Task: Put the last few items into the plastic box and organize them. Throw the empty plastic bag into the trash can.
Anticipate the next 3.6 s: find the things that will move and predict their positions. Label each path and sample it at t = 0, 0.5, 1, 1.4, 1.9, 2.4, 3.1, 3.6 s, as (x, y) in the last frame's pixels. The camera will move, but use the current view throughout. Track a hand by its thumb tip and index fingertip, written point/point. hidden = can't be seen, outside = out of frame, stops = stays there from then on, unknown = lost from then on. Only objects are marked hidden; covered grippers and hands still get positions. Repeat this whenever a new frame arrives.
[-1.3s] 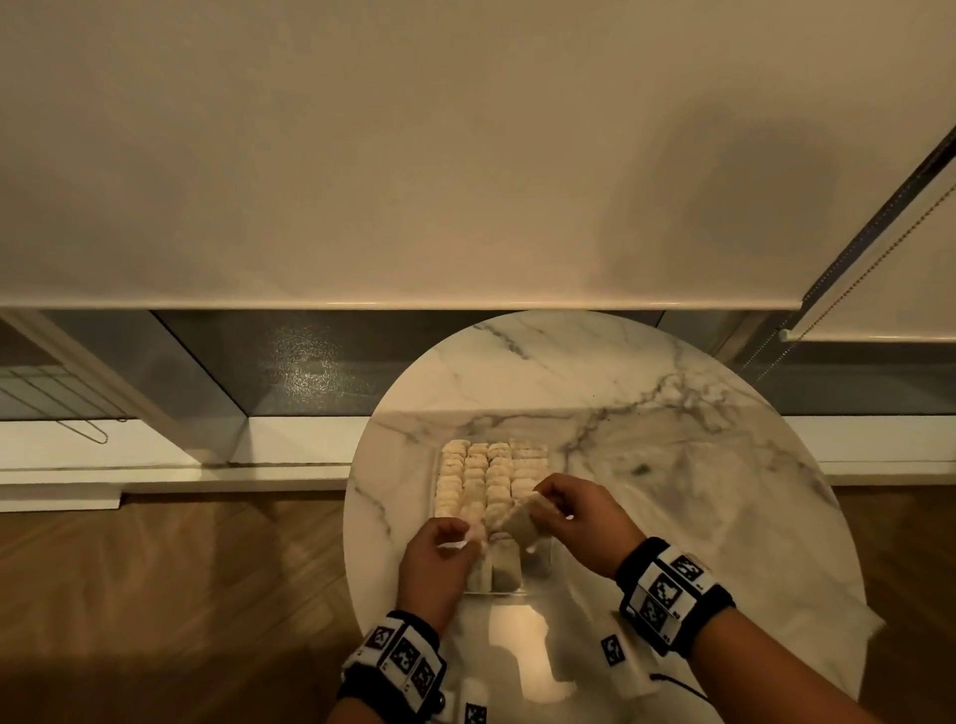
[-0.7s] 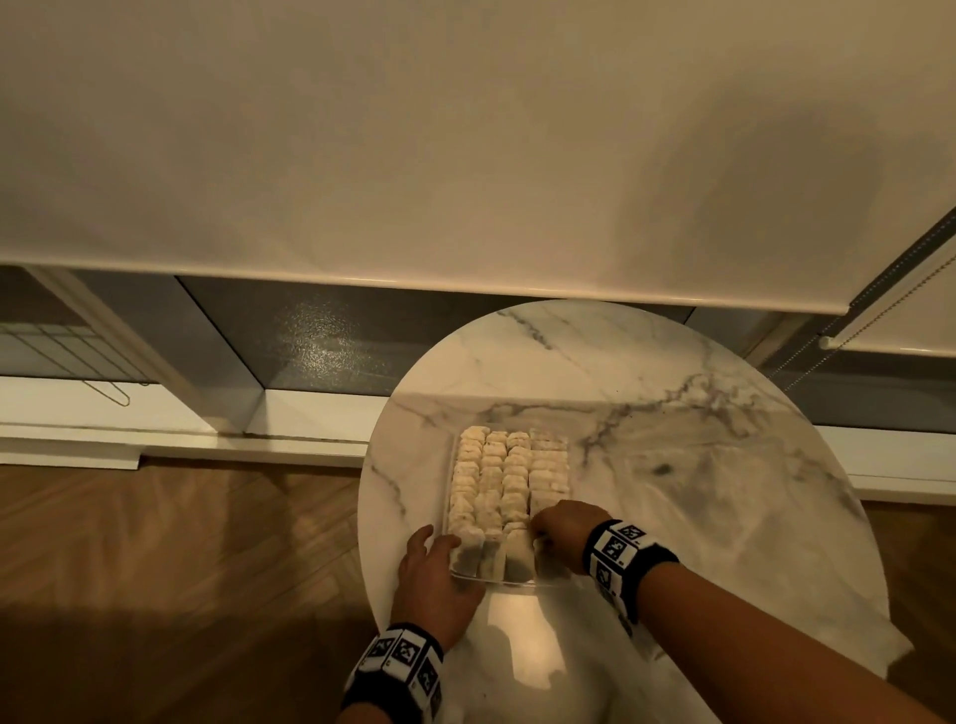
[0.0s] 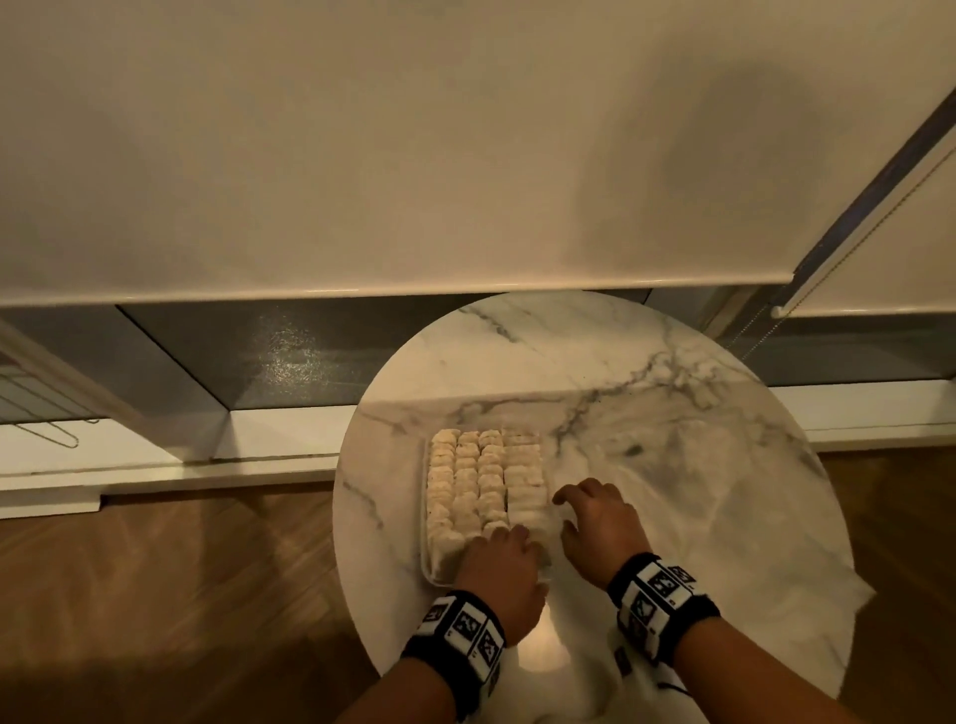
left hand: (544, 580)/(531, 548) (562, 589)/(554, 542) (520, 583)/(519, 551) (528, 592)/(515, 560) (506, 593)/(495, 561) (494, 584)/(490, 569) (483, 567)/(483, 567) (486, 573)/(494, 559)
right hand: (568, 522)/(553, 496) (557, 547)/(549, 535) (553, 551)/(548, 536) (550, 561)/(545, 555) (524, 564)/(531, 569) (517, 573)/(530, 582) (529, 568)/(532, 568) (600, 544)/(585, 536)

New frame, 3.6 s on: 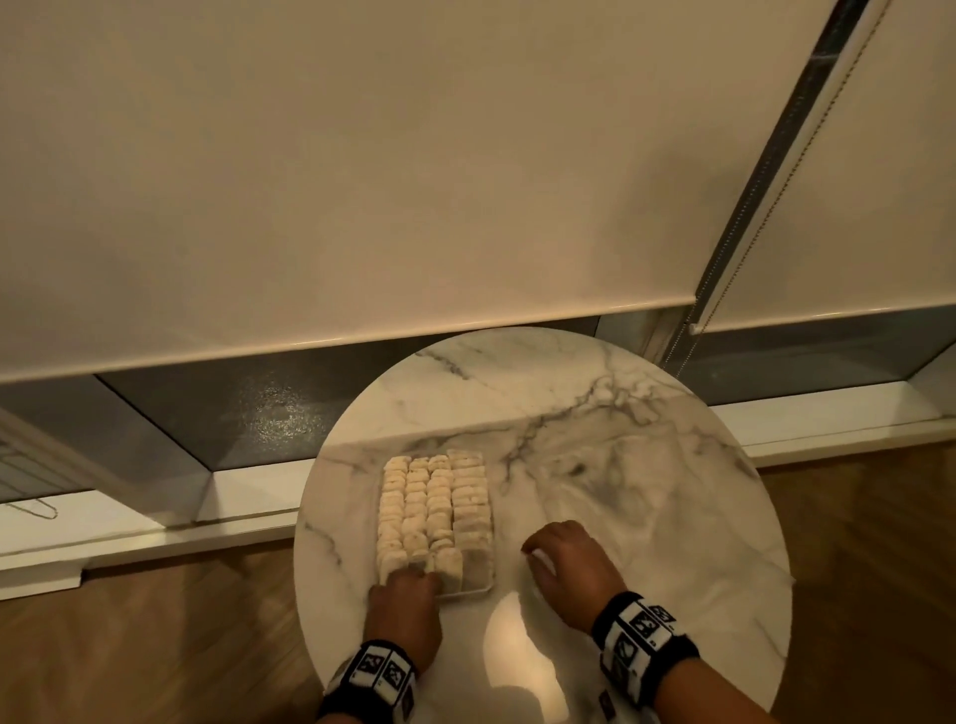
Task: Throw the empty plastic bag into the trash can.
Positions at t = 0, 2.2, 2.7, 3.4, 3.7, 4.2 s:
clear empty plastic bag: (657, 522) (782, 583) (769, 567) (885, 712) (780, 688) (729, 669)
left hand: (431, 595)/(443, 582) (803, 628)/(775, 543) (728, 537)/(763, 548) (823, 616)/(814, 573) (786, 584)/(764, 496) (791, 590)/(773, 501)
right hand: (533, 556)/(522, 551) (778, 600)/(742, 584) (830, 638)/(825, 521) outside/(888, 711) (786, 698)/(785, 701) (716, 659)/(729, 673)

